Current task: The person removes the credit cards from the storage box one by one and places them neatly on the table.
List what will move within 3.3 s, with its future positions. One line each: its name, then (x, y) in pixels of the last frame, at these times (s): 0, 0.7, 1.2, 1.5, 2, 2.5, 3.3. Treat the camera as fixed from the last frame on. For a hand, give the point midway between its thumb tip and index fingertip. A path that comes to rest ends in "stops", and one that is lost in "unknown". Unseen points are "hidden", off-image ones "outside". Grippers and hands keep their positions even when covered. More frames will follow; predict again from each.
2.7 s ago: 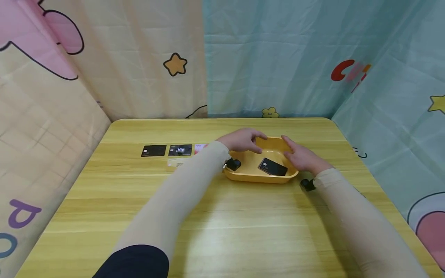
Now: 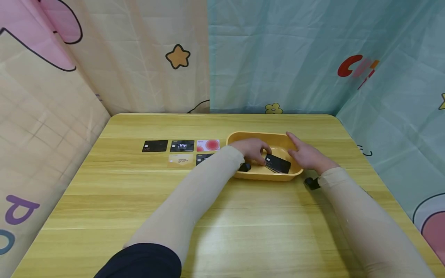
plain black credit card: (278, 164) (278, 161) (277, 160) (278, 159) (278, 158) (278, 158) (278, 153)
left hand: (268, 159) (268, 155) (267, 155) (268, 154) (268, 154) (269, 153) (271, 147)

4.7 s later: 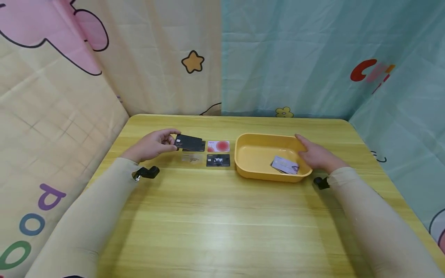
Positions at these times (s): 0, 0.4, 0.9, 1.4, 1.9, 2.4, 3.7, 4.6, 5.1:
plain black credit card: (188, 142) (169, 152) (164, 157) stops
left hand: (177, 141) (158, 151) (153, 156) (154, 159) (154, 159) (154, 159) (160, 145) (229, 136) (252, 140)

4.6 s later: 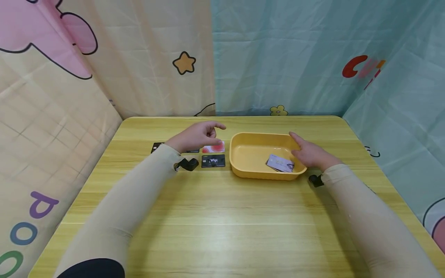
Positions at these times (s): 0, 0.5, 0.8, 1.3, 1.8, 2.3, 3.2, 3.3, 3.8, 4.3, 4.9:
left hand: (223, 137) (246, 140) (253, 142) (260, 144) (266, 145) (272, 145) (275, 151) (274, 152) (272, 158) (271, 161) (271, 162)

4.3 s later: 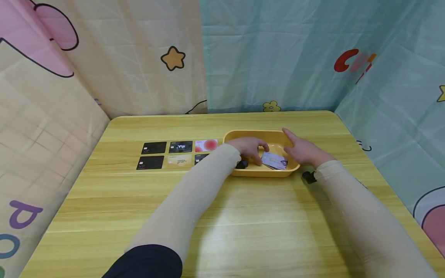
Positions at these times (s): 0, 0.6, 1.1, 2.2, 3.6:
pale lavender credit card: (275, 161) (274, 160) (275, 160) (275, 157) (251, 137)
left hand: (265, 159) (265, 159) (265, 157) (266, 154) (241, 135)

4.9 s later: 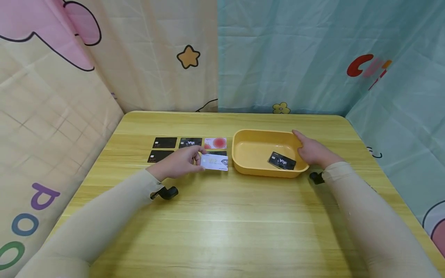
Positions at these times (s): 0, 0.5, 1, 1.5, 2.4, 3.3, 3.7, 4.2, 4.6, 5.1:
pale lavender credit card: (214, 162) (215, 173) (216, 175) stops
left hand: (203, 164) (204, 173) (204, 178) (204, 179) (204, 178) (205, 177) (205, 177) (222, 154) (257, 140) (278, 141)

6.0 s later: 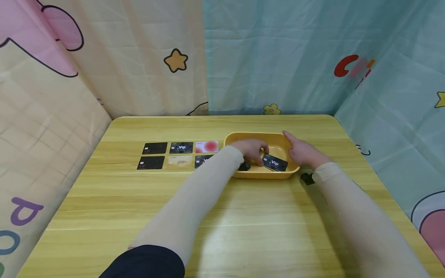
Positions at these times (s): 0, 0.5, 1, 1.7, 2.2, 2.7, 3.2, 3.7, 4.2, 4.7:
black VIP credit card: (275, 163) (275, 162) (275, 162) (276, 161) (276, 159) (276, 158) (276, 156) (265, 144) (232, 150) (195, 163)
left hand: (265, 160) (265, 160) (265, 159) (266, 157) (266, 154) (266, 153) (267, 150) (255, 139) (220, 147) (181, 163)

